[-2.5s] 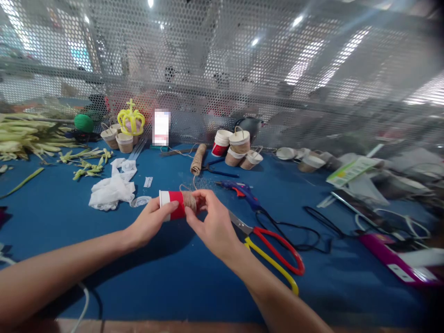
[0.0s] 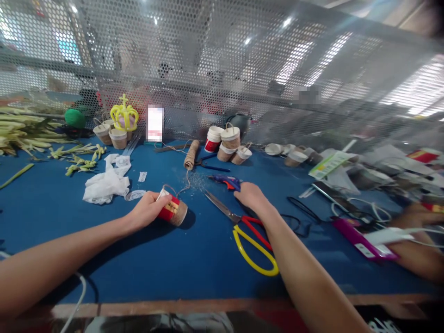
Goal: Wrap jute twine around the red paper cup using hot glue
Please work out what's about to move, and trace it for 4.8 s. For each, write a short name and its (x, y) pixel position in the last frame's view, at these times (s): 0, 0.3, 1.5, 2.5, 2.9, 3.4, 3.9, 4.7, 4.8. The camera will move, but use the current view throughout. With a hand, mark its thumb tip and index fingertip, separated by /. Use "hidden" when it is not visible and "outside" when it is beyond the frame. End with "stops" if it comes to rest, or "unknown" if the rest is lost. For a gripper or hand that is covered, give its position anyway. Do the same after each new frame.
blue hot glue gun: (233, 170) (233, 167) (212, 211) (212, 211) (213, 211) (214, 211) (214, 211) (215, 209) (216, 208)
left hand: (174, 198)/(173, 211) (171, 194)/(171, 207) (172, 189)/(175, 202) (172, 190)/(178, 202) (172, 190)/(177, 202) (172, 190)/(178, 204) (173, 190)/(178, 204) (173, 192)/(174, 209) (173, 193)/(173, 211)

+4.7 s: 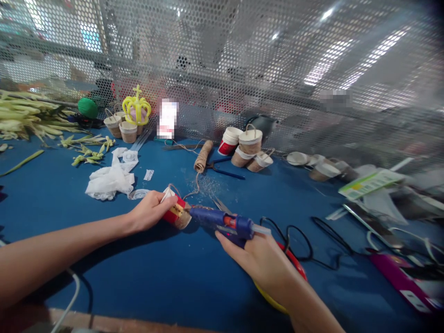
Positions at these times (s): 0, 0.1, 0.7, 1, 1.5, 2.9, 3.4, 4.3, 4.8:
blue hot glue gun: (226, 224) (227, 222) (228, 220) (227, 225) (227, 212) (223, 229) (227, 225) (223, 212) (243, 188)
left hand: (179, 197)/(178, 215) (179, 198)/(176, 217) (178, 200)/(178, 215) (178, 200)/(177, 216) (177, 203)/(171, 221) (179, 199)/(184, 213) (178, 200)/(181, 215) (177, 202)/(163, 219) (176, 202)/(166, 217)
right hand: (220, 228)/(218, 231) (219, 227)/(218, 230) (221, 227)/(222, 233) (220, 231)/(219, 235) (219, 224)/(242, 250) (218, 233)/(216, 238) (219, 231)/(220, 238) (215, 221)/(228, 239) (234, 197)/(237, 201)

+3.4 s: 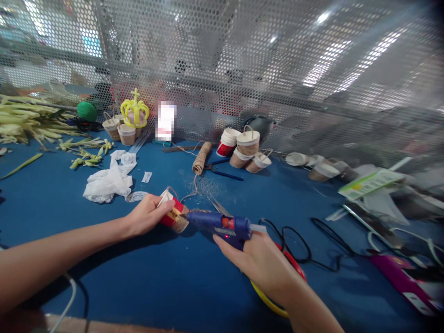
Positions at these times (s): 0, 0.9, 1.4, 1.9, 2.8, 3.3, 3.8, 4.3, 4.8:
red paper cup partly wrapped in twine: (174, 214) (175, 215) (174, 214) (174, 214) (183, 241) (180, 240) (178, 238) (181, 240) (181, 241)
blue hot glue gun: (224, 227) (221, 214) (242, 191) (246, 192) (250, 198) stops
jute twine strand: (194, 191) (194, 191) (194, 191) (194, 191) (190, 219) (202, 217) stops
left hand: (176, 201)/(178, 217) (174, 204)/(161, 221) (174, 203)/(164, 220) (173, 204)/(167, 220) (182, 242)/(169, 258) (185, 217)/(180, 237) (184, 214)/(179, 234) (186, 220)/(182, 239) (182, 224)/(174, 248)
right hand: (216, 233)/(217, 240) (212, 223)/(225, 241) (231, 198)/(234, 203) (241, 186)/(239, 184) (193, 208)/(190, 213) (215, 197)/(211, 201) (215, 196)/(212, 201) (211, 196)/(208, 201) (205, 198)/(203, 206)

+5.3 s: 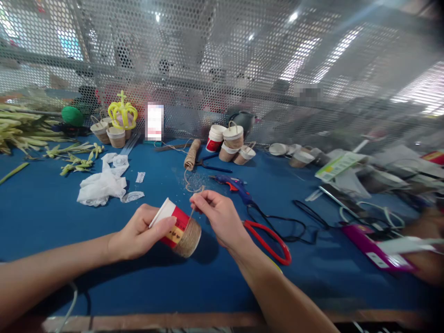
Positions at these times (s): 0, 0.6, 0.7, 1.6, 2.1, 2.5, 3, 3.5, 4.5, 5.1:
red paper cup partly wrapped in twine: (178, 229) (176, 228) (176, 226) (172, 202) (168, 203) (171, 205) (175, 220) (171, 211) stops
blue hot glue gun: (237, 186) (237, 186) (237, 186) (237, 186) (237, 186) (237, 186) (237, 186) (237, 186) (222, 200) (214, 213)
jute twine strand: (192, 211) (187, 202) (187, 202) (176, 183) stops
left hand: (173, 218)/(157, 242) (173, 224)/(152, 249) (173, 214)/(162, 238) (173, 194)/(180, 199) (170, 187)/(176, 198) (174, 195)/(179, 203) (182, 211)/(174, 222) (175, 201)/(165, 213) (173, 194)/(165, 209) (173, 192)/(172, 206)
right hand: (192, 195)/(192, 203) (182, 202)/(183, 211) (181, 201)/(181, 212) (180, 210)/(183, 192) (182, 214)/(184, 193) (186, 204)/(184, 192) (187, 203)/(169, 204) (233, 181)/(230, 181) (210, 210)/(212, 216) (207, 221)/(205, 223)

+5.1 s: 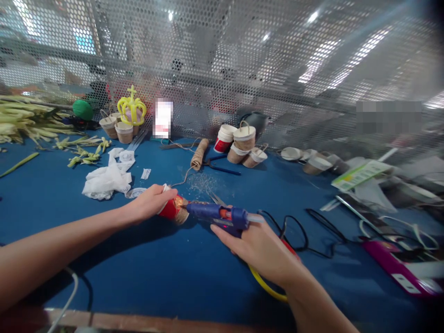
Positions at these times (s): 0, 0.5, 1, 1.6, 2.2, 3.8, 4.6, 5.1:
blue hot glue gun: (223, 216) (221, 221) (222, 219) (224, 212) (225, 215) (218, 225) (225, 211) (224, 208)
right hand: (214, 224)/(212, 226) (213, 227)/(212, 232) (212, 227)/(213, 232) (214, 221)/(219, 233) (214, 224)/(215, 227) (211, 231)/(211, 236) (215, 219)/(233, 242) (214, 218)/(230, 238)

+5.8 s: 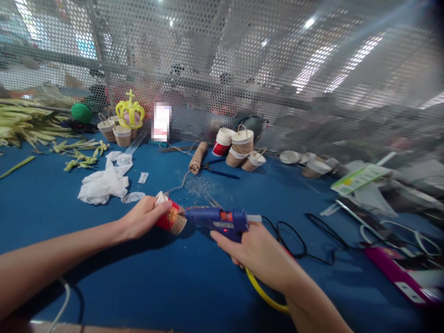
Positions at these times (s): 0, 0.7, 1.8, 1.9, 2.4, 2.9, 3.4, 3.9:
red paper cup partly wrapped in twine: (171, 216) (173, 219) (174, 211) (175, 214) (175, 222) (181, 237) stops
blue hot glue gun: (222, 221) (223, 217) (251, 187) (249, 184) (237, 187) (240, 199) stops
jute twine strand: (181, 186) (181, 186) (181, 186) (181, 186) (181, 186) (181, 186) (182, 199) (188, 214)
left hand: (174, 202)/(174, 222) (174, 208)/(162, 226) (171, 205)/(160, 222) (171, 208)/(162, 225) (172, 216)/(164, 234) (176, 236)/(165, 253) (178, 233)/(165, 249) (183, 226)/(164, 241)
right hand: (211, 229)/(232, 253) (212, 226)/(233, 250) (236, 194)/(234, 204) (238, 188)/(238, 200) (231, 188)/(231, 185) (175, 200)/(164, 212) (185, 198)/(178, 210) (190, 200)/(189, 205)

